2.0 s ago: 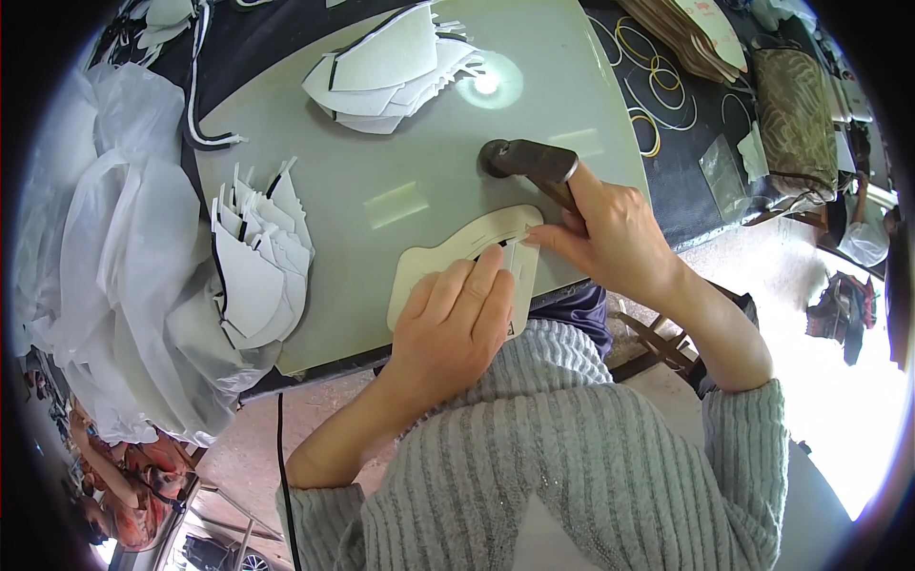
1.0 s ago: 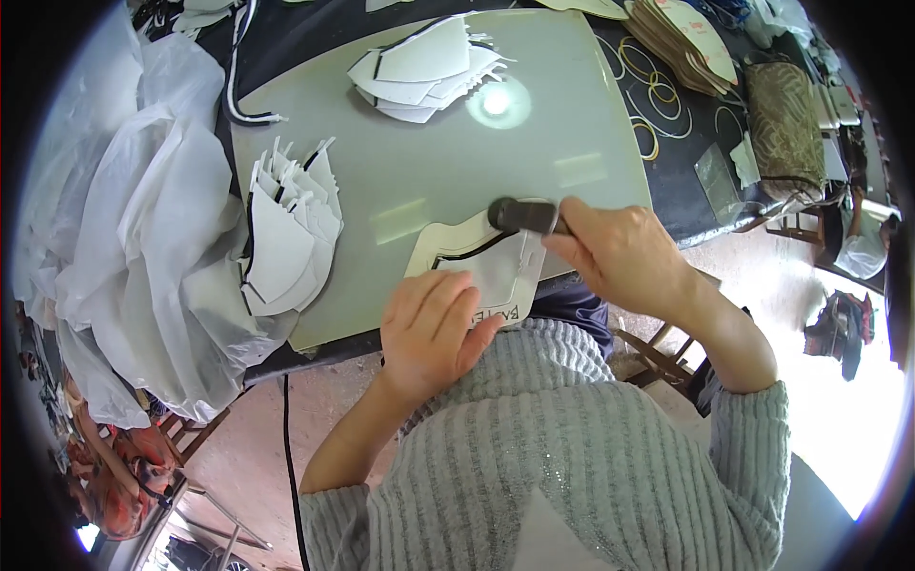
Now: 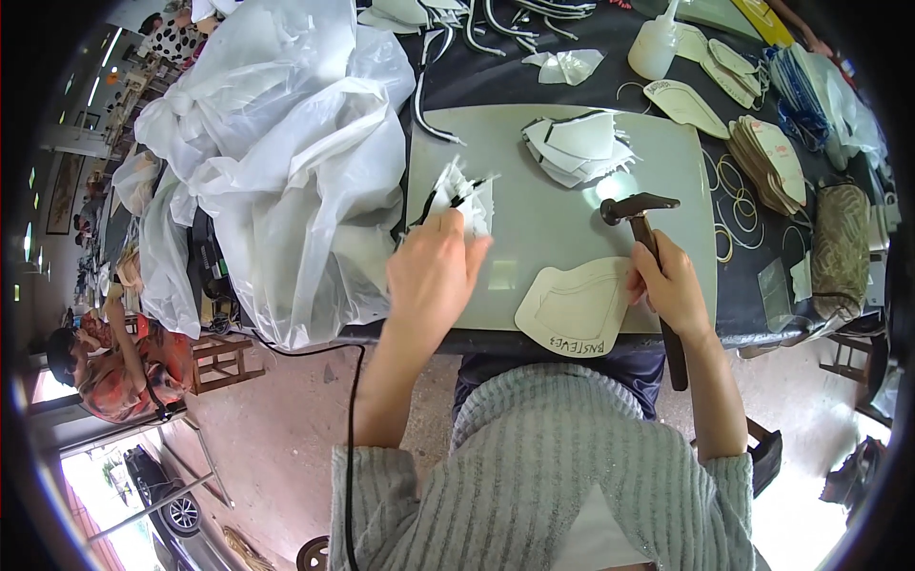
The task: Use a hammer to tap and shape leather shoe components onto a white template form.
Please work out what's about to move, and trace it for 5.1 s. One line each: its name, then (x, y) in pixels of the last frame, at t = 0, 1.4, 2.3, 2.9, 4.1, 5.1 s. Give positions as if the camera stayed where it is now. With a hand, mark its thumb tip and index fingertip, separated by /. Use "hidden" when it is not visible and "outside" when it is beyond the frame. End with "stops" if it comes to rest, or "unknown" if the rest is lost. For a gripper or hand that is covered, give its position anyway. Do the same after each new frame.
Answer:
wooden-handled hammer: (645, 246) (667, 210) (665, 231) (666, 228) (586, 236) (670, 258)
cream template with lettering: (578, 307) (578, 307) (578, 307) (578, 307) (578, 307) (586, 284)
white leather piece with black trim: (580, 138) (617, 190) (585, 276) (581, 274) (538, 266) (604, 283)
left hand: (473, 234)/(451, 245) (628, 203)/(618, 172) (588, 283)/(573, 276) (584, 282)/(569, 269) (528, 269)/(511, 254) (611, 338)/(613, 265)
right hand: (637, 251)/(645, 268) (633, 201)/(646, 204) (643, 227)/(647, 232) (643, 227)/(650, 236) (582, 262)/(599, 242) (658, 265)/(675, 270)

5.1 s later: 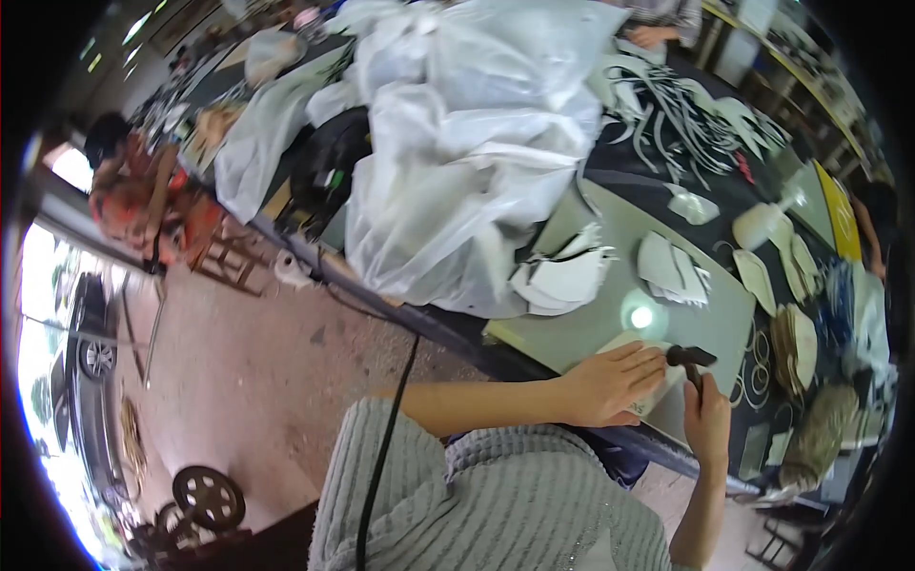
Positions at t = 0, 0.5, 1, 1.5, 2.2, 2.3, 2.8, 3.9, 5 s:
wooden-handled hammer: (698, 381) (697, 390) (698, 404) (693, 408) (690, 395) (690, 395) (693, 390) (683, 398) (678, 397)
cream template with lettering: (636, 373) (646, 377) (645, 382) (663, 375) stops
left hand: (628, 426)/(657, 368) (632, 418)/(651, 367) (645, 380)/(650, 363) (646, 375)/(654, 368) (641, 369)/(656, 365) (640, 369)/(656, 366) (641, 373)/(658, 370) (633, 379)/(653, 367) (628, 380)/(644, 369)
right hand: (687, 383)/(697, 392) (694, 397)/(702, 406) (694, 411)/(702, 418) (683, 407)/(694, 412) (685, 403)/(698, 406) (685, 403)/(698, 406) (688, 401)/(703, 405) (675, 406)/(692, 414) (669, 402)/(685, 411)

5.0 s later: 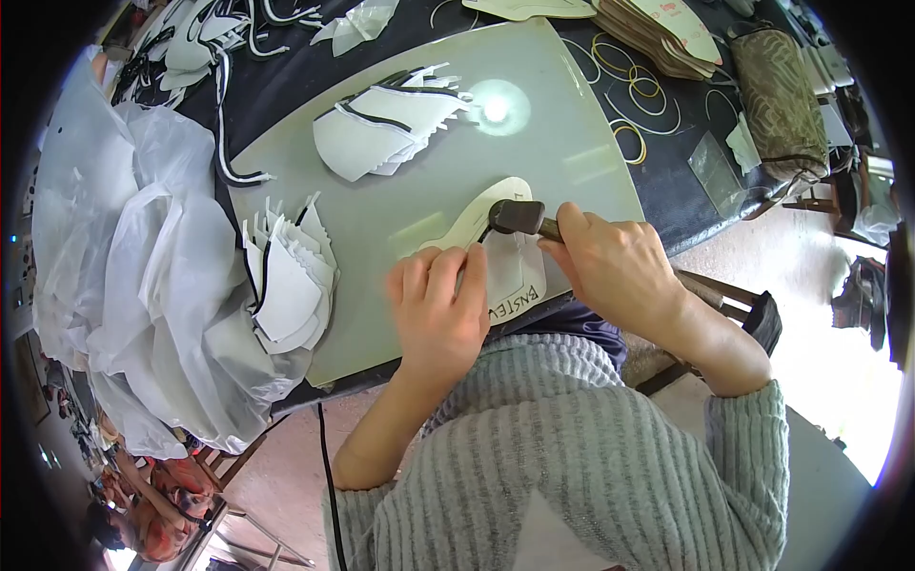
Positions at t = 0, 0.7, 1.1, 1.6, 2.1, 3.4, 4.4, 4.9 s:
wooden-handled hammer: (555, 230) (555, 238) (542, 252) (543, 246) (533, 251) (502, 267) (544, 246) (513, 258)
white leather piece with black trim: (497, 266) (495, 269) (497, 274) (496, 273) (494, 278) (489, 286) (483, 281) (491, 277)
left hand: (474, 274)/(476, 250) (468, 277)/(465, 258) (469, 281)/(475, 262) (463, 283)/(467, 261) (467, 285)/(470, 268) (455, 292)/(450, 281) (437, 265)/(425, 243) (426, 251)/(422, 232)
right hand: (548, 246)/(579, 236) (551, 253)/(580, 241) (539, 265)/(574, 252) (539, 263)/(572, 248) (528, 270)/(563, 256) (509, 282)/(543, 262) (528, 266)/(565, 252) (513, 279)/(546, 262)

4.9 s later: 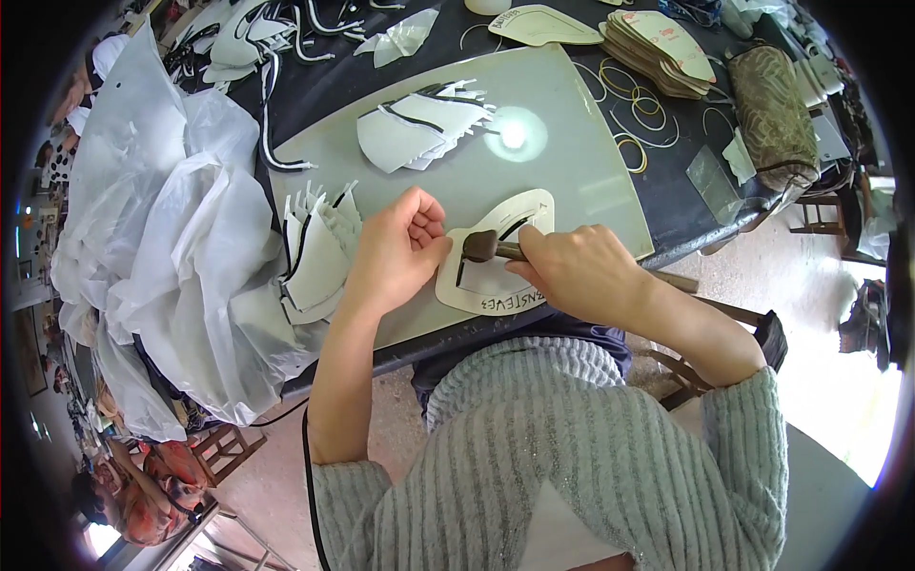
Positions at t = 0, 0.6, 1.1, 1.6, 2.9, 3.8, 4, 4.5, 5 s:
wooden-handled hammer: (516, 251) (608, 200) (604, 209) (580, 202) (547, 186) (539, 189) (545, 180) (556, 163) (564, 158)
cream template with lettering: (496, 257) (500, 273) (503, 265) (489, 268) (499, 281) stops
white leather piece with black trim: (496, 268) (511, 272) (515, 263) (490, 267) (505, 261) (295, 298) stops
white leather piece with black trim: (393, 140) (393, 140) (393, 140) (393, 140) (393, 140) (377, 150) (349, 107) (493, 226) (504, 234)
left hand: (437, 248)/(434, 229) (508, 288)/(495, 255) (512, 284)/(499, 253) (485, 286)/(482, 264) (496, 247)/(486, 257) (383, 167)/(373, 137) (350, 146)/(348, 114) (422, 191)/(423, 181) (449, 220)/(451, 219)
right hand: (516, 271)/(546, 255) (595, 214)/(602, 208) (596, 217)/(619, 219) (572, 225)/(602, 221) (538, 179)/(532, 207) (523, 181)/(523, 206) (521, 177)/(525, 197) (517, 207)/(527, 183) (502, 222)/(529, 181)

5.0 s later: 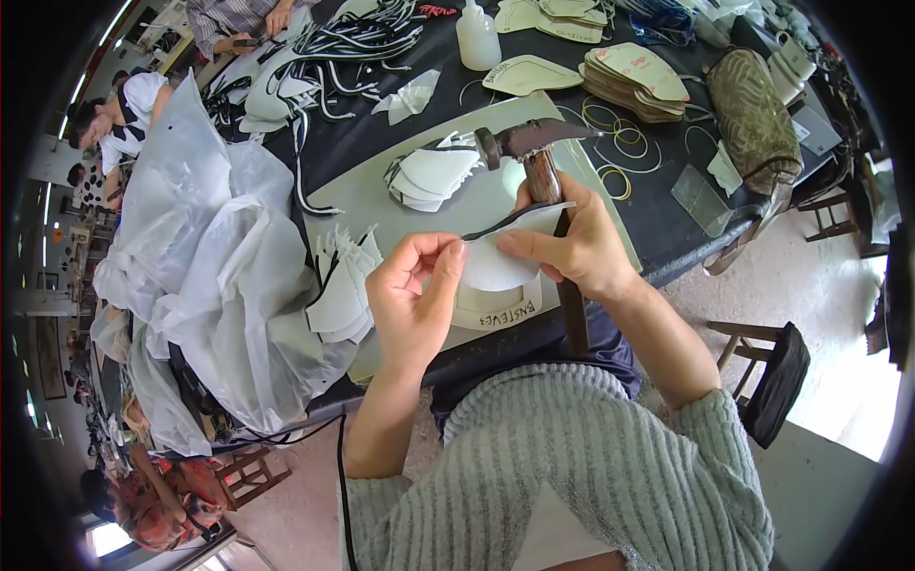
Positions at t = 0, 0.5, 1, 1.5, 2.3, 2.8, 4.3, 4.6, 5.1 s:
wooden-handled hammer: (545, 190) (547, 194) (542, 196) (540, 197) (545, 201) (536, 204) (549, 216) (552, 218) (551, 224)
white leather piece with black trim: (502, 254) (498, 247) (493, 246) (492, 247) (495, 256) (495, 260) (495, 276) (497, 287) (500, 286)
left hand: (457, 244)/(460, 244) (466, 259)/(464, 250) (495, 271)/(491, 269) (489, 270)/(484, 271) (469, 279)/(454, 269) (461, 246)/(448, 251) (455, 265)/(441, 266) (425, 256)/(415, 248) (479, 277)/(473, 289)
right hand: (498, 244)/(520, 211) (495, 236)/(520, 209) (491, 240)/(515, 206) (490, 245)/(512, 209) (498, 246)/(515, 211) (486, 256)/(506, 223) (494, 261)/(516, 233) (505, 266)/(521, 239) (513, 251)/(531, 233)

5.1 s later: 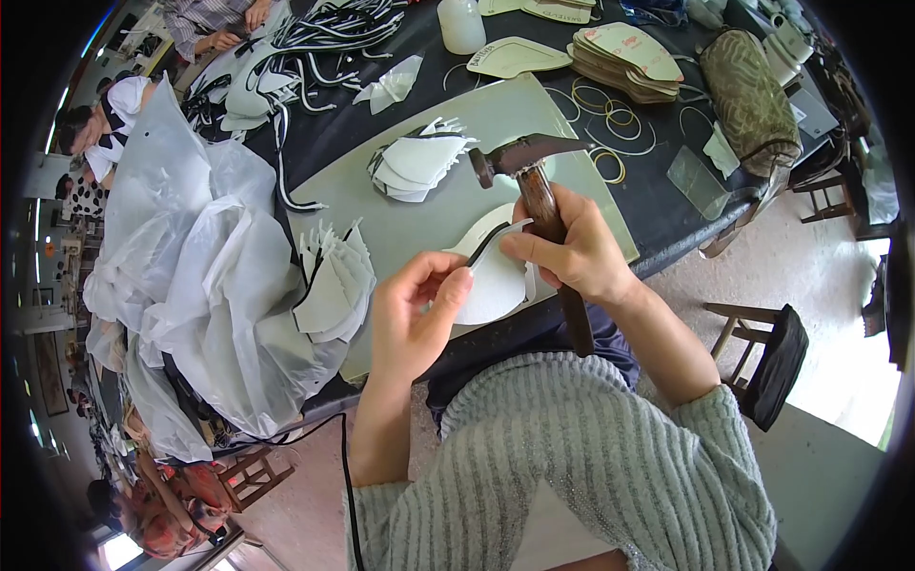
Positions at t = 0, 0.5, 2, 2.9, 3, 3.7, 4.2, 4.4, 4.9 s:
wooden-handled hammer: (542, 210) (538, 205) (553, 190) (517, 211) (517, 211) (513, 210) (505, 215) stops
white leather piece with black trim: (490, 277) (485, 269) (439, 272) (483, 270) (483, 270) (481, 271) (486, 269) (480, 273) (478, 277)
left hand: (468, 269)/(462, 280) (484, 253)/(477, 265) (434, 258)/(434, 263) (489, 270)/(465, 240) (488, 270)/(464, 240) (485, 270)/(465, 242) (488, 268)/(469, 242) (456, 272)/(442, 260) (454, 285)/(444, 291)
right hand: (503, 240)/(522, 220) (505, 221)/(519, 217) (523, 208)/(534, 201) (514, 249)/(531, 222) (514, 249)/(531, 222) (519, 248)/(529, 218) (508, 261)/(523, 223) stops

